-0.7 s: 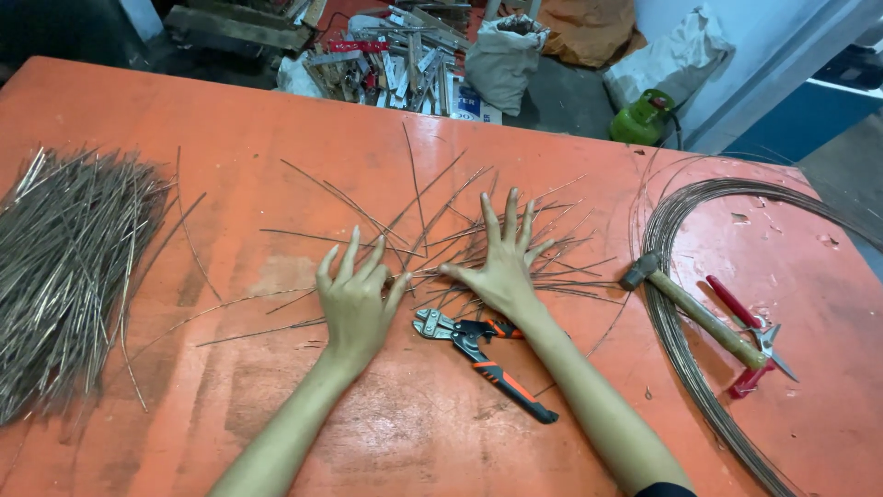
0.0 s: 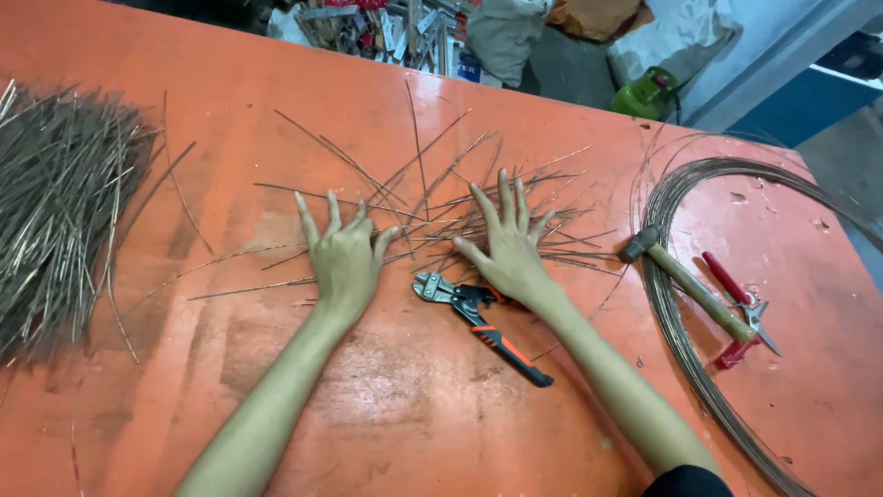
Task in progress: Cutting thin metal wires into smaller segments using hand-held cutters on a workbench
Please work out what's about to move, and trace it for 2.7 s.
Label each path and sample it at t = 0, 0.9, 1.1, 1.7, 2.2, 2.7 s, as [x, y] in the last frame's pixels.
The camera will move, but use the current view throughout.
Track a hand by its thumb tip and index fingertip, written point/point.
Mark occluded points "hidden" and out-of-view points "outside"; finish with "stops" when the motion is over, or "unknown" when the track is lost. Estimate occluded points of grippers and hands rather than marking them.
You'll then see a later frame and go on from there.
orange and black wire cutters: [476, 315] [480, 294] [486, 287] [464, 274] [474, 275] [463, 276]
long thin metal wire strand: [207, 264] [207, 264] [207, 264] [189, 267] [181, 250] [188, 288]
left hand: [400, 227]/[376, 235] [400, 232]/[378, 232] [400, 233]/[378, 232] [400, 229]/[375, 233] [404, 201]/[367, 212] [417, 213]/[386, 228]
right hand: [453, 240]/[472, 187] [519, 321]/[491, 280] [509, 324]/[486, 275] [460, 315]/[458, 313] [464, 310]/[470, 307] [456, 309]/[458, 303]

